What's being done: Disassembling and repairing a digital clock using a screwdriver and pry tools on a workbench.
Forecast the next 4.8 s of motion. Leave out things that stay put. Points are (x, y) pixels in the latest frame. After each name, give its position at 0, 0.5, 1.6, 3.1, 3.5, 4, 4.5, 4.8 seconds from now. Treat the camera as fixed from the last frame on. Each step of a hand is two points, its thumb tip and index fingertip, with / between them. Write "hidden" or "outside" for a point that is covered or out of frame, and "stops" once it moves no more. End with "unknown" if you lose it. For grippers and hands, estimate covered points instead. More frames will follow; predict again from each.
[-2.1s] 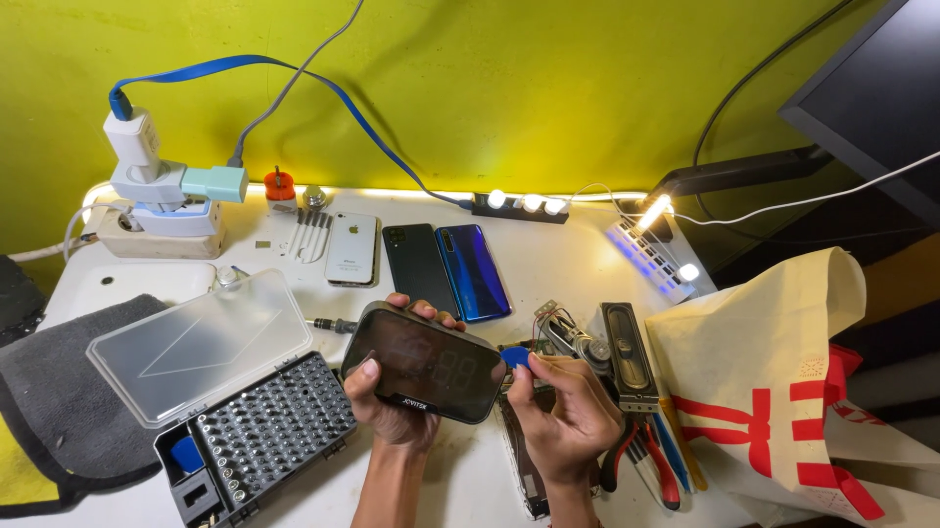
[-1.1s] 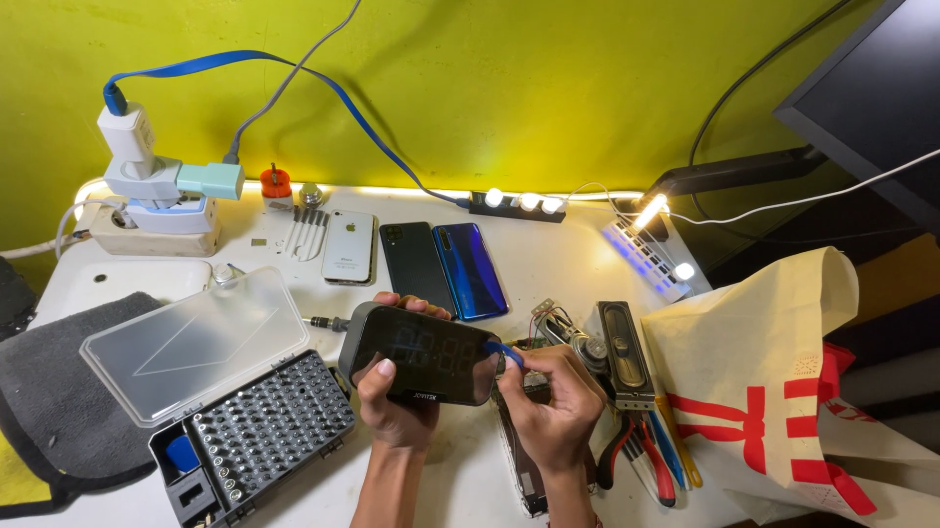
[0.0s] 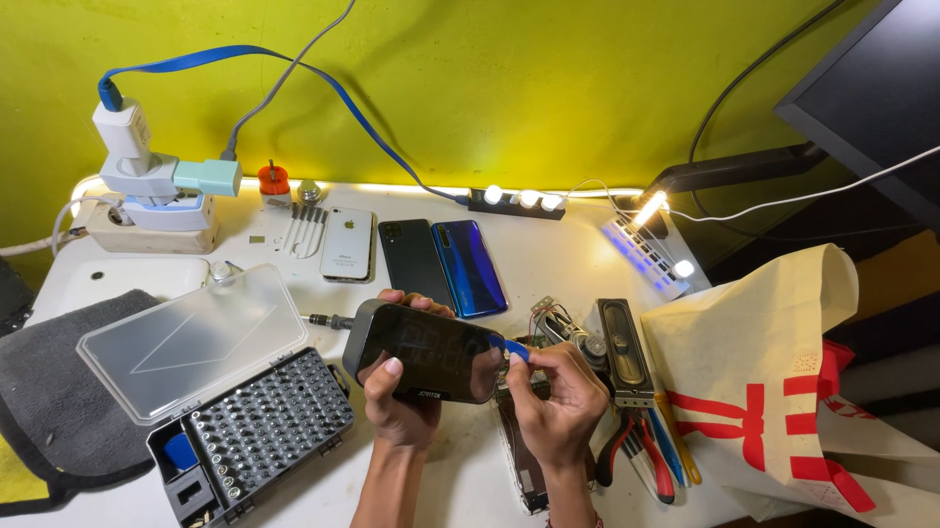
blue plastic pry pick: (514, 349) (507, 347) (517, 361) (523, 362) (510, 358) (501, 359) (502, 359) (493, 353)
left hand: (396, 362)/(399, 300) (409, 365)/(405, 302) (388, 352)/(414, 298) (388, 357)/(412, 302) (404, 358)/(415, 301) (415, 364)/(420, 307) (406, 354)/(421, 304) (390, 354)/(407, 302)
right hand: (516, 360)/(521, 364) (509, 359)/(513, 362) (516, 372)/(518, 379) (520, 369)/(522, 374) (514, 364)/(512, 364) (510, 363)/(504, 356) (507, 365)/(501, 359) (504, 360)/(496, 348)

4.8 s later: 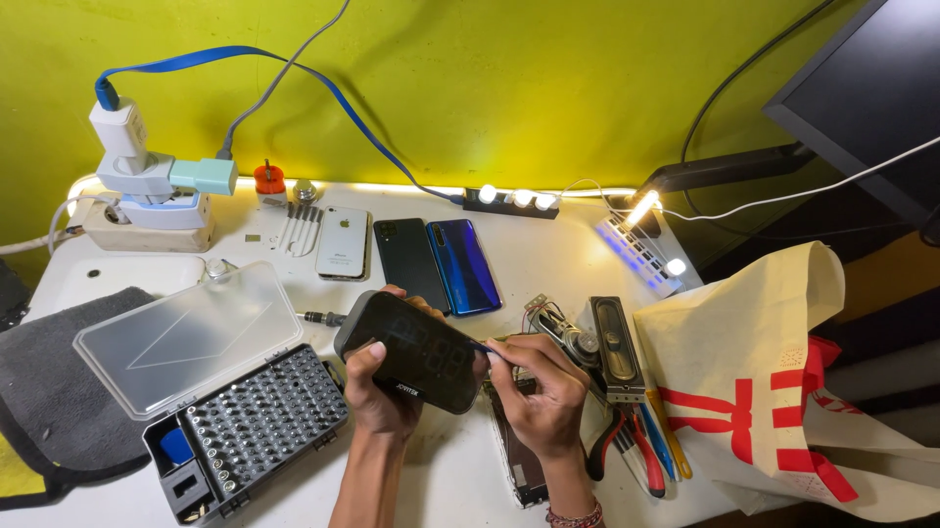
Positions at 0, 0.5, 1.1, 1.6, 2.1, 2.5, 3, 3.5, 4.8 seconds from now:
black digital clock: (413, 352) (412, 353) (421, 354) (421, 355) (431, 363) (429, 360) (437, 367) (430, 359) (430, 367)
blue plastic pry pick: (486, 348) (483, 347) (484, 350) (475, 346) (451, 320) (434, 304) (446, 305) (436, 304) (444, 312)
left hand: (384, 349)/(401, 298) (378, 346)/(399, 299) (400, 342)/(419, 306) (402, 342)/(423, 307) (417, 342)/(442, 340) (417, 337)/(433, 327) (402, 331)/(438, 311) (408, 328)/(423, 306) (407, 321)/(421, 307)
right hand: (496, 354)/(489, 343) (493, 355)/(491, 340) (487, 355)/(487, 341) (482, 348)/(485, 351) (458, 323)/(460, 329) (441, 307)/(445, 313) (442, 313)/(445, 314) (441, 309)/(442, 309) (448, 319)/(447, 316)

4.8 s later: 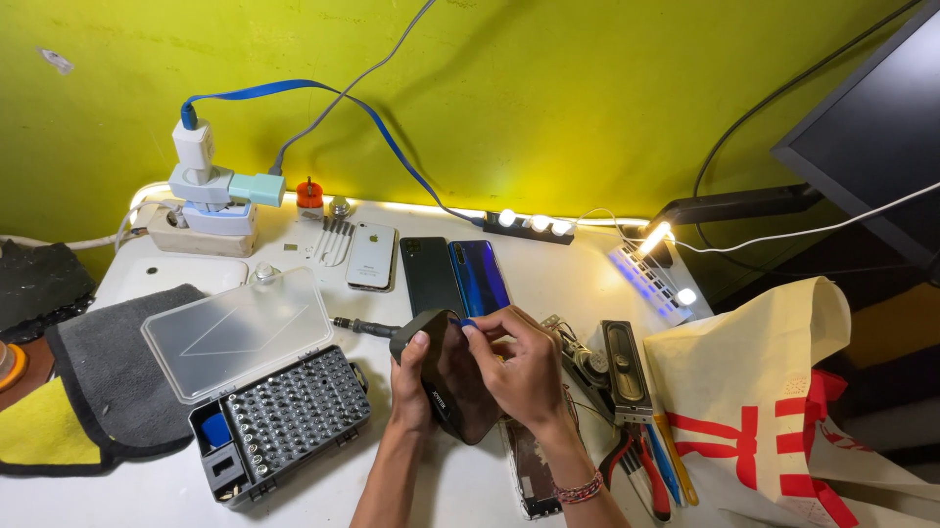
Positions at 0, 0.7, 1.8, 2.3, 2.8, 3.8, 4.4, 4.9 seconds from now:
blue plastic pry pick: (466, 323) (486, 352) (474, 333) (488, 338) (474, 334) stops
left hand: (430, 331)/(442, 319) (380, 323)/(435, 314) (427, 337)/(443, 323) (426, 339)/(451, 315) (429, 337)/(450, 330) (426, 337)/(439, 324) (429, 336)/(442, 316) (420, 336)/(453, 322)
right hand: (469, 330)/(469, 327) (486, 358)/(496, 363) (479, 340)/(477, 338) (485, 342)/(484, 336) (482, 340)/(477, 334) (476, 339)/(471, 334) (484, 341)/(481, 332) (477, 342)/(474, 338)

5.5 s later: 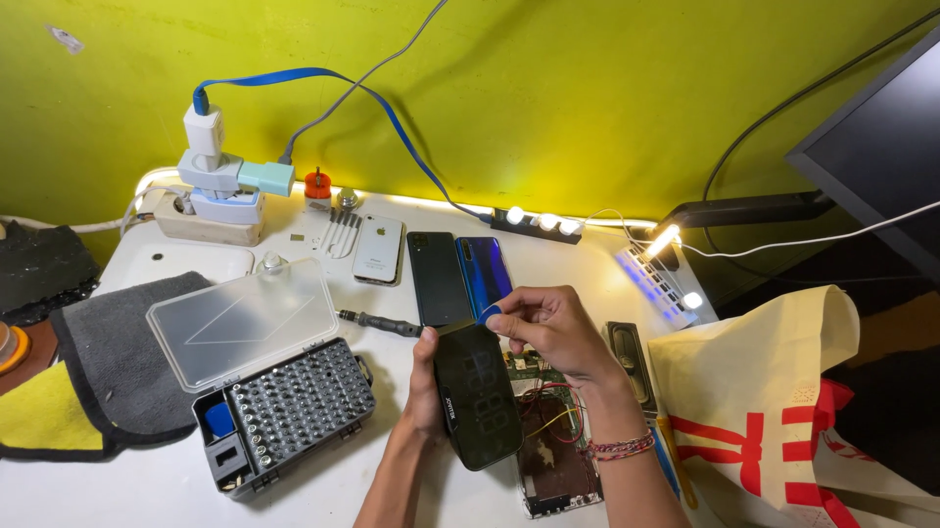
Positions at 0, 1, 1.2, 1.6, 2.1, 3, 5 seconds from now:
black digital clock: (474, 395) (477, 404) (474, 405) (471, 378) (497, 345) (471, 337) (450, 342)
blue plastic pry pick: (489, 314) (459, 325) (452, 327) (477, 296) hidden hidden hidden
left hand: (426, 328)/(487, 346) (456, 318)/(472, 353) (447, 321)/(475, 339) (451, 319)/(479, 331) (423, 310)/(451, 326) (415, 318)/(414, 295) unknown
right hand: (488, 323)/(491, 326) (464, 327)/(461, 327) (456, 325)/(452, 328) (480, 296)/(469, 303) (560, 298)/(548, 294) (538, 333)/(534, 334) outside

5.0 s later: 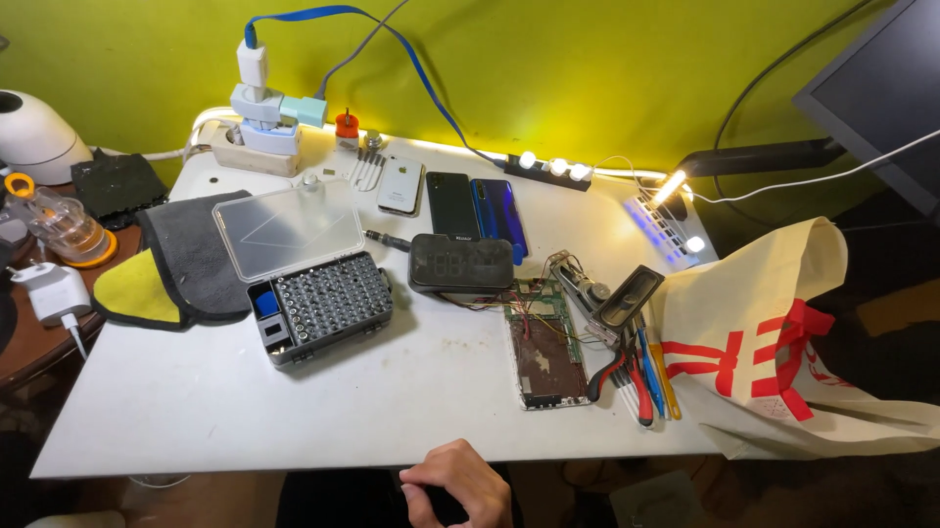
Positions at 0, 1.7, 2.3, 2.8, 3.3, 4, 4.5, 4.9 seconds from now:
black digital clock: (461, 264) (461, 264) (466, 263) (514, 231) (470, 240) (461, 248) (469, 251) (472, 253)
blue plastic pry pick: hidden hidden hidden (571, 264) (506, 290) (508, 292) (514, 299) (518, 296)
right hand: (407, 476)/(402, 478) (440, 417)/(439, 420) (509, 249)/(526, 227) (547, 254)/(558, 239) (503, 275)/(521, 268) (513, 277)/(514, 307) (517, 282)/(523, 311) (520, 278)/(522, 306)

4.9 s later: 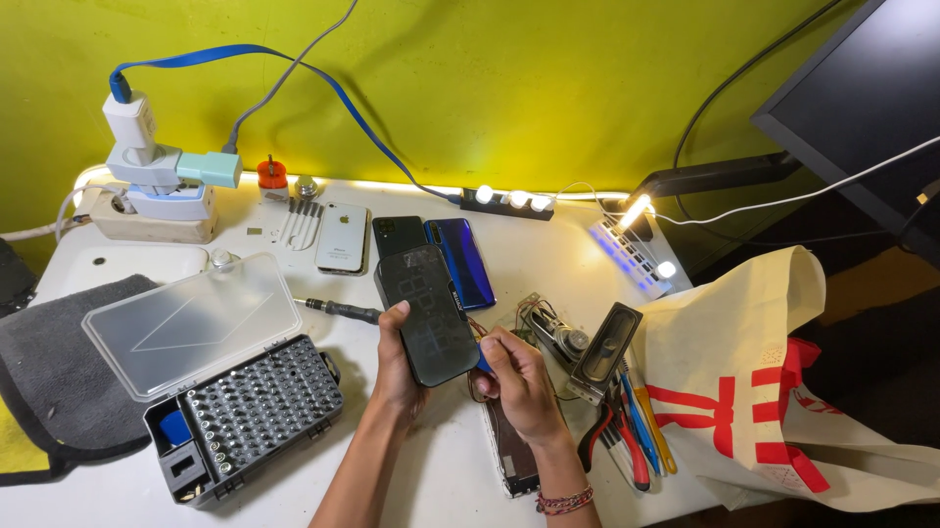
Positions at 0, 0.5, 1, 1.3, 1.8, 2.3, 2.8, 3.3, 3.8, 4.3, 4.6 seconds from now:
black digital clock: (427, 314) (423, 315) (420, 319) (416, 319) (401, 319) (396, 315) (398, 315) (434, 301) (427, 298) (415, 291) (416, 295)
blue plastic pry pick: (485, 362) (485, 359) (482, 358) (473, 359) (459, 362) (446, 368) (442, 368) (437, 367) (433, 366) (497, 350) (480, 355)
left hand: (401, 303)/(443, 304) (405, 309)/(422, 297) (390, 316)/(445, 311) (394, 319)/(406, 299) (379, 321)/(425, 321) (366, 318)/(432, 313) (375, 322)/(374, 296) (455, 344)/(421, 290) (453, 337)/(419, 300) (424, 323)/(398, 276) (416, 316)/(398, 280)
right hand: (485, 342)/(491, 373) (485, 336)/(484, 368) (485, 336)/(485, 371) (486, 334)/(480, 371) (471, 342)/(461, 379) (452, 354)/(447, 387) (456, 352)/(452, 387) (502, 330)/(495, 364) (445, 365)/(436, 394) (505, 345)/(516, 348) (489, 350)/(474, 346)

